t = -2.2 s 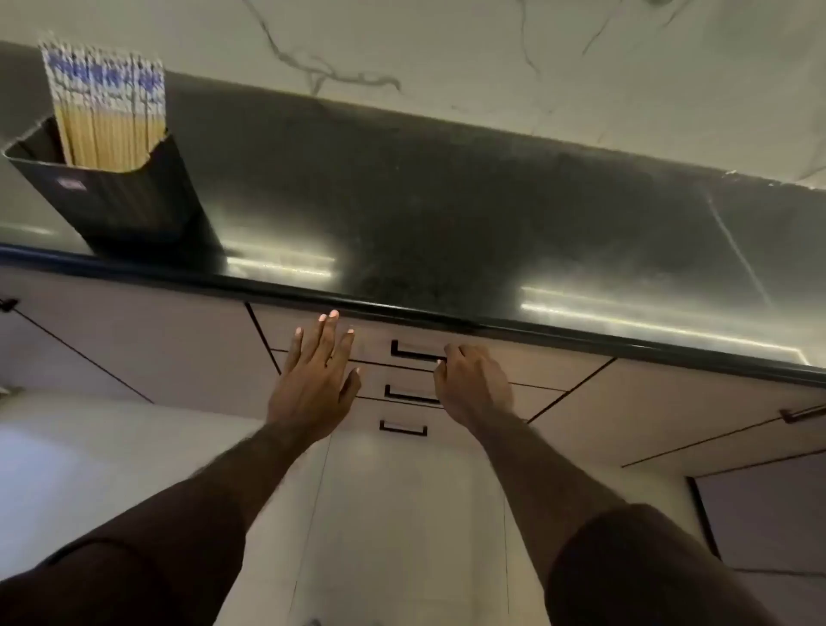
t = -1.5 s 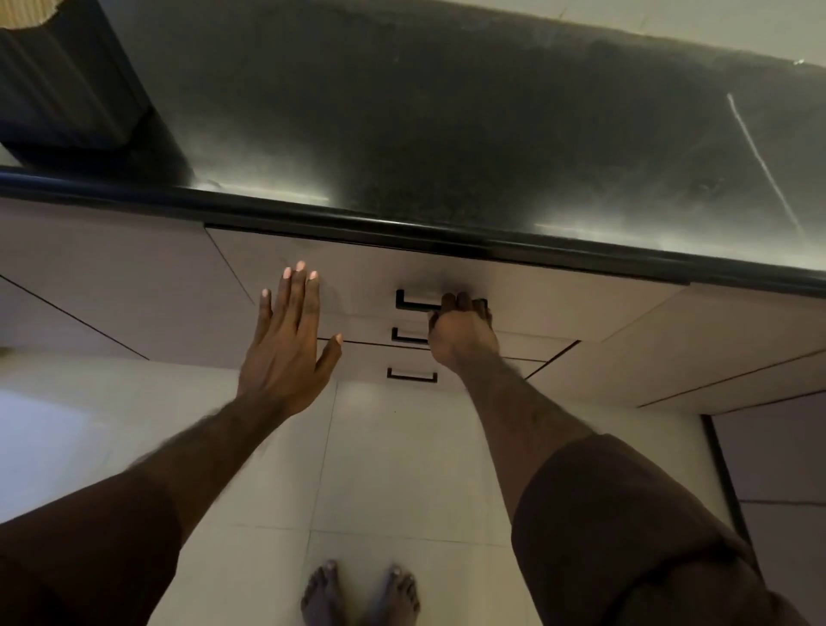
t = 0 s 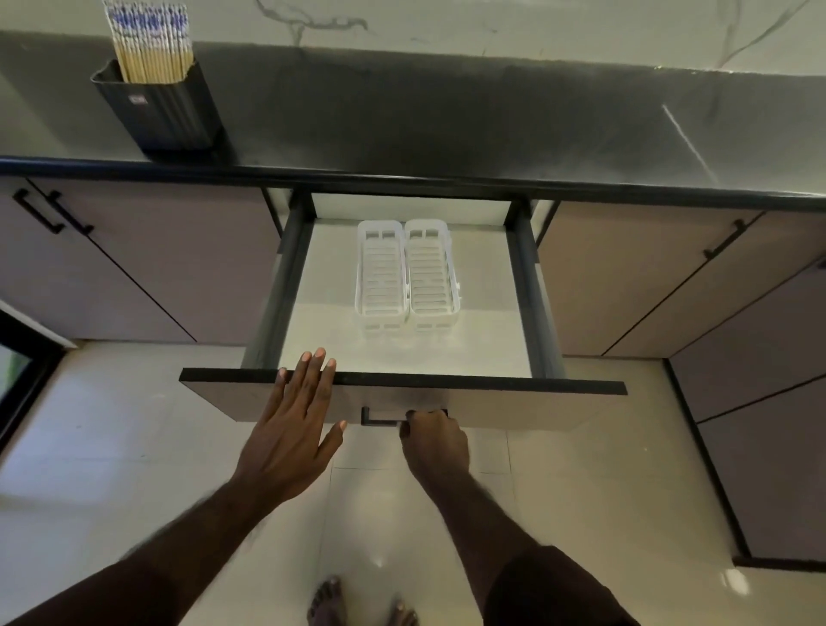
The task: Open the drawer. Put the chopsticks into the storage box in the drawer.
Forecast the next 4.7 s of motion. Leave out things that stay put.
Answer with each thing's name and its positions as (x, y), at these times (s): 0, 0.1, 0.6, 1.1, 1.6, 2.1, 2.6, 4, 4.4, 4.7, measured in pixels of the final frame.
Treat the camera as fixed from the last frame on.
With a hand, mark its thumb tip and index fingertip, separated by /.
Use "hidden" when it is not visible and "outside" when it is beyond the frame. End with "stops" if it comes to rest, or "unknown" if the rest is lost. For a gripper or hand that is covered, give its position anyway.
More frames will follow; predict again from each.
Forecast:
kitchen drawer with black handle: (405, 355) (395, 312) stops
bunch of blue-patterned wooden chopsticks: hidden hidden hidden hidden outside (115, 47) (100, 33) (247, 166) (363, 246) (374, 264)
left hand: (344, 417)/(326, 362) (345, 411)/(325, 352) (250, 273)/(212, 200) outside (9, 1)/outside (119, 29)/(119, 17) (104, 5)/(104, 1) (246, 112)/(257, 115) (369, 233)/(371, 231) (381, 256)/(370, 240)
right hand: (404, 423)/(408, 427) (392, 400)/(401, 415) (272, 221)/(302, 234) outside/(27, 26) outside (107, 25)/(110, 21) (95, 28)/(108, 28) (262, 232)/(259, 239) (373, 289)/(361, 286) (373, 293)/(370, 297)

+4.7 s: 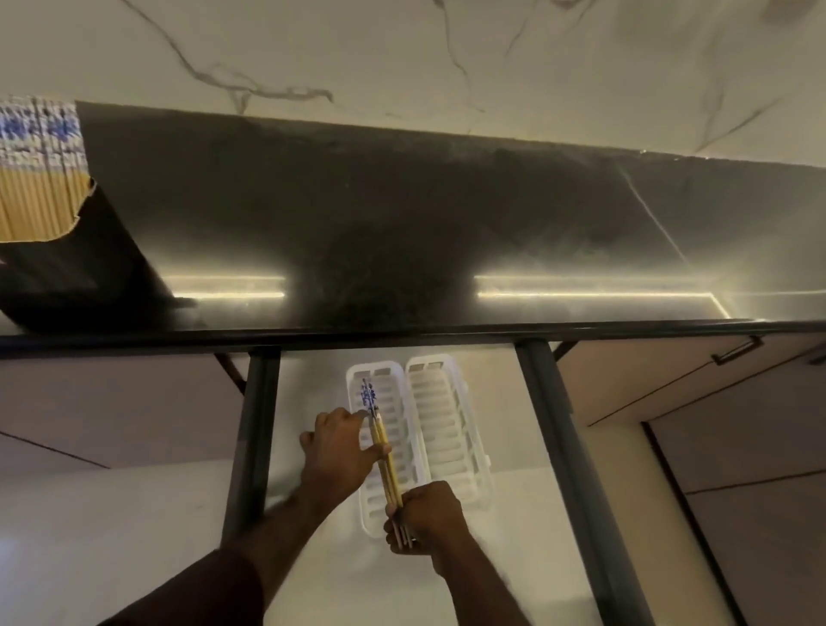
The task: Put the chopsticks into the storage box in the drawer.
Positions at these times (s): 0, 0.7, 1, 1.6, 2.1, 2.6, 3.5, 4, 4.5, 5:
bunch of blue-patterned wooden chopsticks: (385, 461) (374, 451) (369, 452) stops
bunch of blue-patterned wooden chopsticks: hidden hidden hidden hidden hidden (2, 197) (2, 197) (0, 194) outside outside
left hand: (390, 441)/(369, 408) (384, 466)/(388, 419) (387, 470)/(388, 424) (384, 398)/(383, 373) outside outside outside outside outside outside
right hand: (391, 516)/(387, 520) (370, 495)/(387, 491) (383, 489)/(387, 482) (403, 402)/(413, 388) outside outside outside outside outside outside

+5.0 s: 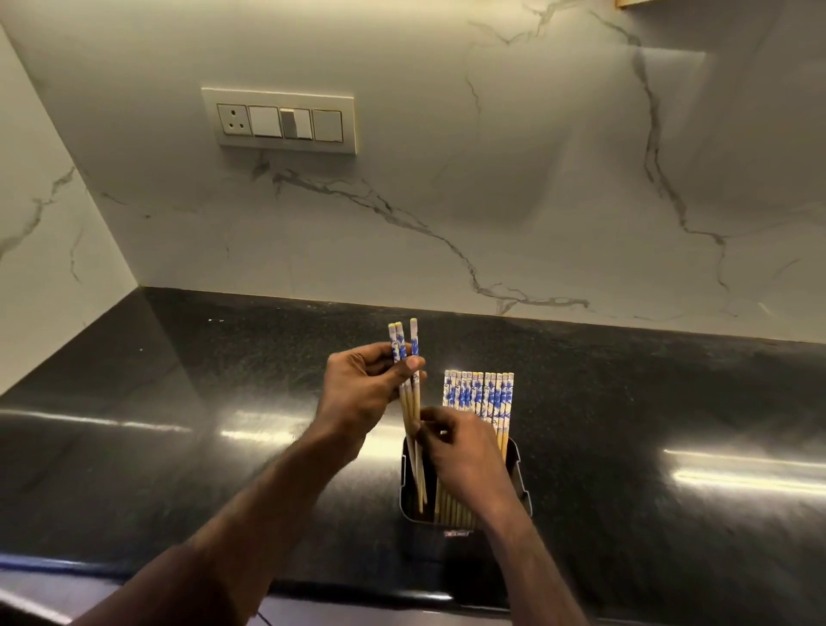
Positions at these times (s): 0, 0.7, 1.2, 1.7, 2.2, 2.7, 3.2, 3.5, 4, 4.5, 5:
bunch of blue-patterned wooden chopsticks: (413, 413) (423, 531) outside outside outside outside outside outside outside outside outside
left hand: (417, 365)/(416, 348) (434, 523)/(452, 437) unknown
right hand: (414, 427)/(406, 412) outside outside outside outside outside outside outside outside outside outside

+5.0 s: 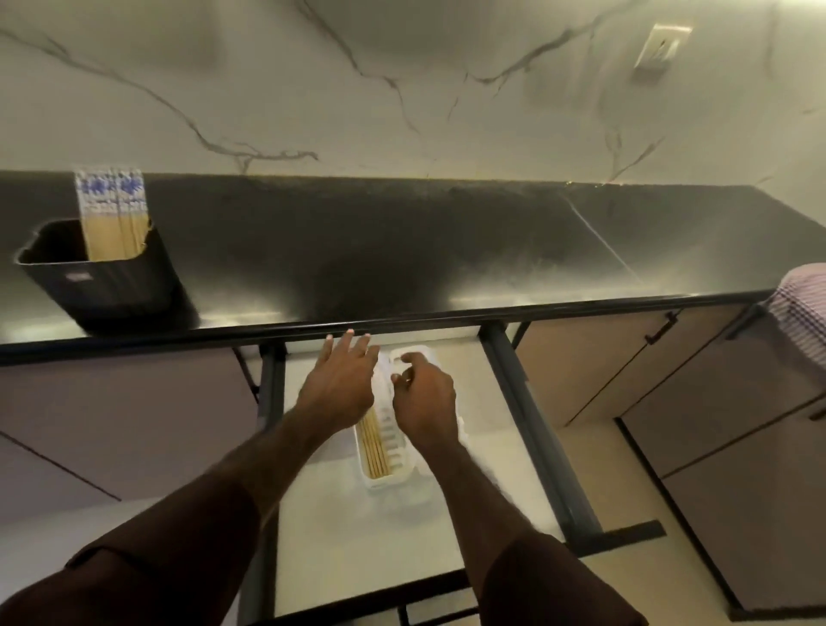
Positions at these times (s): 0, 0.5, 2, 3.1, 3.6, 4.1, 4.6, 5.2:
bunch of blue-patterned wooden chopsticks: hidden hidden (75, 220) (37, 184) outside (6, 284) (336, 373) (400, 402)
left hand: (379, 384)/(381, 337) (90, 223)/(82, 151) (74, 191)/(71, 150) (38, 144)/(32, 122) outside outside/(9, 195) (332, 304)/(343, 288) (394, 362)/(397, 358)
right hand: (387, 372)/(400, 357) (125, 201)/(153, 174) (70, 204)/(85, 188) (42, 196)/(56, 183) outside (42, 310)/(52, 306) (340, 389)/(337, 387) (403, 411)/(392, 409)

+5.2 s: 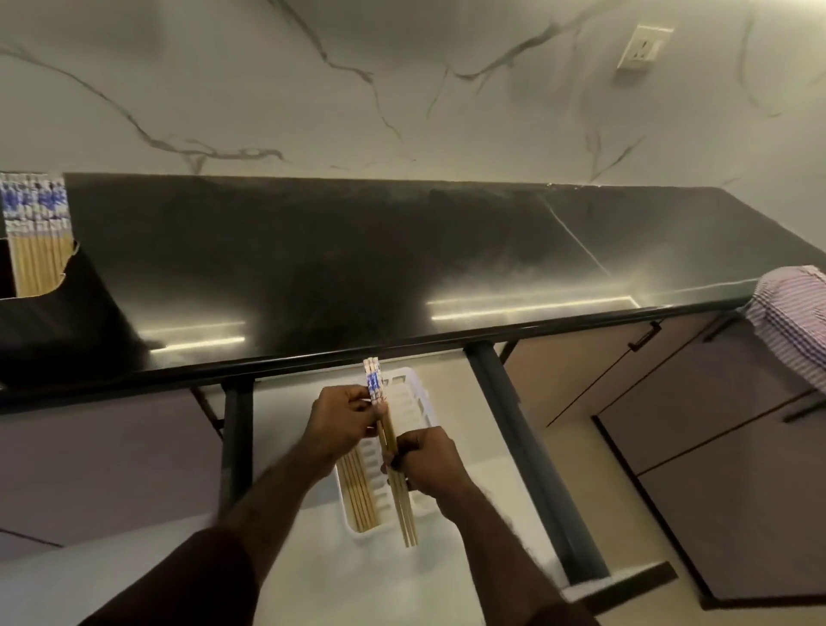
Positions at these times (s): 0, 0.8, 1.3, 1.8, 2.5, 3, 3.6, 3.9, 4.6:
bunch of blue-patterned wooden chopsticks: (391, 452) (372, 452) stops
left hand: (382, 404)/(385, 399) (363, 426)/(362, 424) unknown
right hand: (395, 462)/(382, 461) (372, 439)/(376, 443) unknown

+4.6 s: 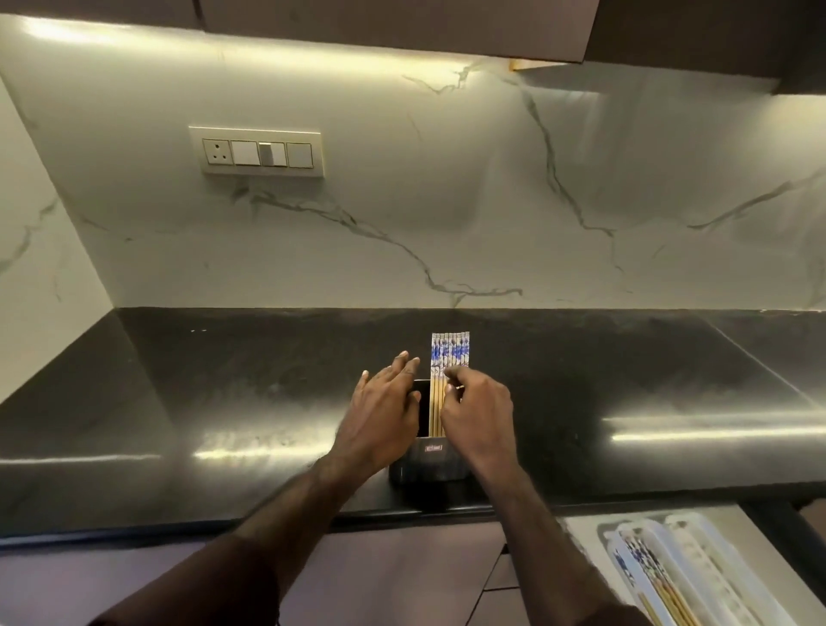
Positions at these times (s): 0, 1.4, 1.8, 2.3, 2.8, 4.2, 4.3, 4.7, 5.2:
bunch of blue-patterned wooden chopsticks: (438, 394) (425, 371) (422, 326) (474, 415) outside (766, 605) (750, 600) (722, 617) (719, 618)
left hand: (416, 390)/(415, 350) (433, 325)/(432, 312) (430, 266)/(427, 252) (482, 331)/(481, 310) outside (767, 576)/(757, 563) (755, 577)/(734, 554) (730, 601)/(708, 570) (735, 609)/(710, 583)
right hand: (445, 385)/(447, 361) (418, 363)/(421, 354) (417, 374)/(414, 368) (468, 472)/(465, 450) outside outside outside outside outside/(738, 623)

